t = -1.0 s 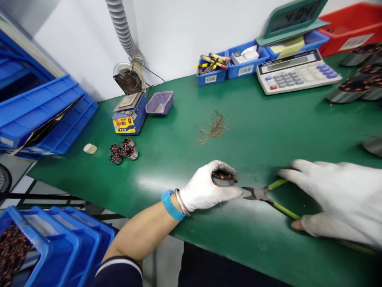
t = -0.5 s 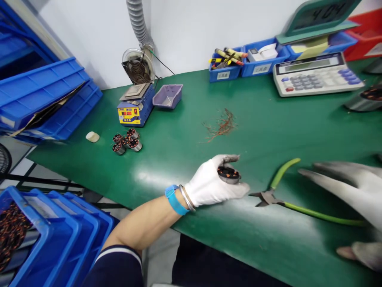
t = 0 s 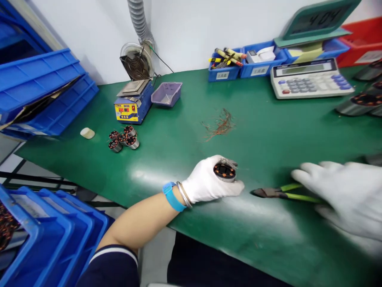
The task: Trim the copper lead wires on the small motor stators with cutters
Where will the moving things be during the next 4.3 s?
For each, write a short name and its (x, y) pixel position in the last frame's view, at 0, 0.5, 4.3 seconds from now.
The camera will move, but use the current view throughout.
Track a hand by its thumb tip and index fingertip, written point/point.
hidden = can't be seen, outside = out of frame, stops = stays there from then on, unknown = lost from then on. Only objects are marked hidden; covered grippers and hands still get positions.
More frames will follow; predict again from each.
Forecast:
green-handled cutters: (282, 192) (272, 195) (287, 192)
copper-wound motor stator: (225, 171) (228, 175) (243, 195)
left hand: (243, 187)/(235, 172) (245, 191)/(234, 176) (246, 212)/(251, 190)
right hand: (310, 190)/(297, 182) (289, 202)/(271, 180) (291, 196)/(278, 181)

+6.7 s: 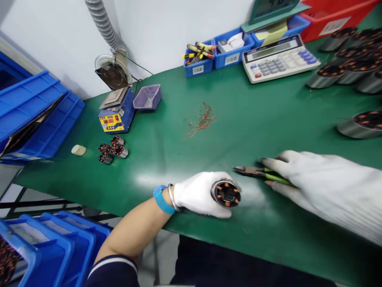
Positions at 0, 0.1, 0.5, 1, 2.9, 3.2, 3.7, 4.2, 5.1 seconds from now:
green-handled cutters: (264, 173) (257, 173) (311, 148) stops
copper-wound motor stator: (226, 193) (224, 188) (221, 172) outside hidden hidden hidden hidden hidden
copper-wound motor stator: (121, 151) (121, 151) (121, 151) (121, 151) (135, 162) (214, 166) (218, 170) (215, 168) (224, 173)
left hand: (233, 218)/(236, 195) (237, 215)/(234, 189) (251, 191)/(231, 159) (239, 170)/(204, 147) (142, 163)/(141, 162) (224, 175)/(206, 153) (229, 178)/(206, 140) (230, 178)/(214, 164) (218, 175)/(223, 172)
right hand: (267, 178)/(266, 166) (259, 179)/(258, 161) (236, 190)/(222, 170) outside unknown

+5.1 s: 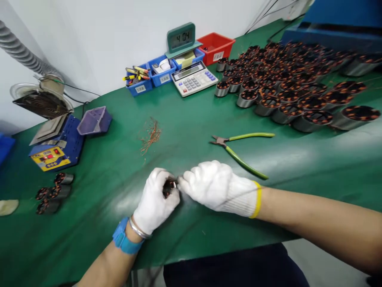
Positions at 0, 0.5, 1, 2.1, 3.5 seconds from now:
copper-wound motor stator: (170, 187) (175, 187) (172, 189) (167, 185) (158, 183)
left hand: (171, 187)/(174, 184) (179, 189)/(179, 184) (180, 195)/(173, 178) (176, 213)/(167, 197) (173, 186)/(157, 168)
right hand: (191, 182)/(191, 183) (189, 186)/(181, 172) (176, 189)/(191, 191) (173, 187)/(189, 193) (176, 156)/(176, 149)

